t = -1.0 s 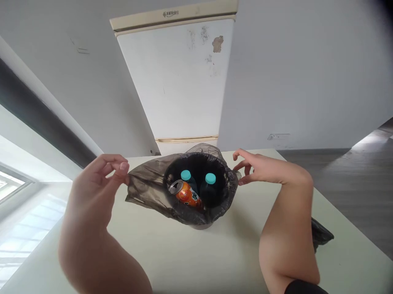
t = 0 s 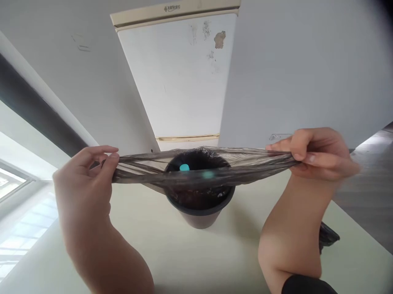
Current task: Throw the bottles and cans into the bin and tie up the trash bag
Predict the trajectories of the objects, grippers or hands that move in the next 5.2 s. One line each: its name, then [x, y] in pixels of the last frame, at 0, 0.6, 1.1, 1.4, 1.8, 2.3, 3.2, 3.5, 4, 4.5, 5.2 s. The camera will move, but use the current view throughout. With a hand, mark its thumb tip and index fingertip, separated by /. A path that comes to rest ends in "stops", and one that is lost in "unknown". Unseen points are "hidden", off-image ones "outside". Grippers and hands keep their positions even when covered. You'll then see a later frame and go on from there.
filled black trash bag: [200, 174] [200, 180] [197, 182] [197, 184] [197, 185] [195, 183] [196, 176] [195, 178] [199, 172] [198, 171] [195, 182]
left hand: [119, 158]/[117, 151] [142, 156]/[141, 153] [128, 162]/[133, 152] [122, 161]/[122, 154] [120, 162]/[112, 152] [113, 161]/[106, 152] [118, 167]/[112, 161] [82, 160]/[82, 155] [147, 174]/[127, 167] [154, 189]/[149, 183] [134, 159]/[140, 150]
right hand: [305, 158]/[303, 160] [227, 134]/[218, 135] unknown

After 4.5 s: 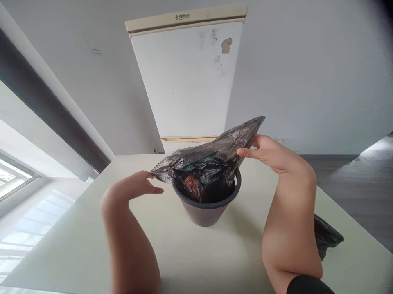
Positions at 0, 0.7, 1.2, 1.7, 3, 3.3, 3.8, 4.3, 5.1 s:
filled black trash bag: [206, 167] [205, 175] [207, 177] [211, 179] [211, 181] [211, 181] [207, 188] [210, 190] [207, 179]
left hand: [163, 184]/[156, 179] [146, 153]/[152, 146] [194, 166]/[186, 149] [197, 154]/[204, 160] [202, 159]/[209, 153] [202, 154]/[203, 163] [194, 157]/[185, 175] [203, 163]/[193, 186] [188, 152]/[195, 149]
right hand: [236, 150]/[232, 143] [239, 119]/[244, 135] [239, 120]/[241, 136] [212, 159]/[220, 167] [212, 167]/[216, 156] [212, 164]/[225, 161] [209, 174]/[204, 176] [209, 173]/[209, 178] [220, 165]/[228, 171]

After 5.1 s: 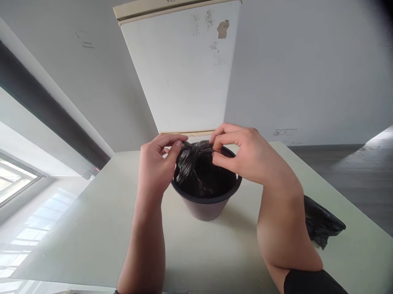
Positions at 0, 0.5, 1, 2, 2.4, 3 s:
filled black trash bag: [201, 170] [200, 170] [201, 171] [196, 172] [197, 173] [203, 181]
left hand: [181, 142]/[189, 140] [175, 143]/[182, 141] [191, 153]/[190, 146] [172, 146]/[176, 146] [174, 145]/[178, 145] [206, 157]/[206, 146]
right hand: [215, 155]/[223, 161] [222, 164]/[235, 163] [218, 157]/[211, 160] unknown

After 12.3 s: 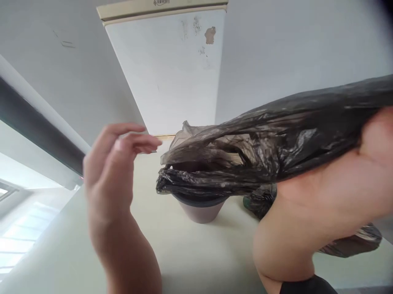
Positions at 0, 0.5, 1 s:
empty black trash bag: [270, 147] [264, 151] [250, 150]
left hand: [132, 138]/[142, 131] [168, 151]/[171, 148] [139, 150]/[147, 146]

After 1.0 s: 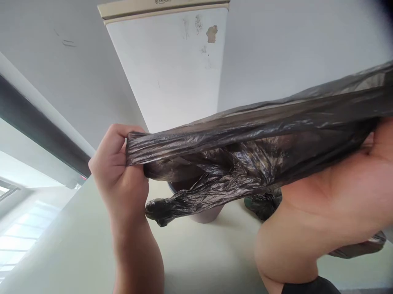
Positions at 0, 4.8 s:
empty black trash bag: [255, 151] [227, 203]
left hand: [142, 150]/[150, 146] [213, 226]/[204, 206]
right hand: outside/[344, 83] [193, 184]/[195, 180]

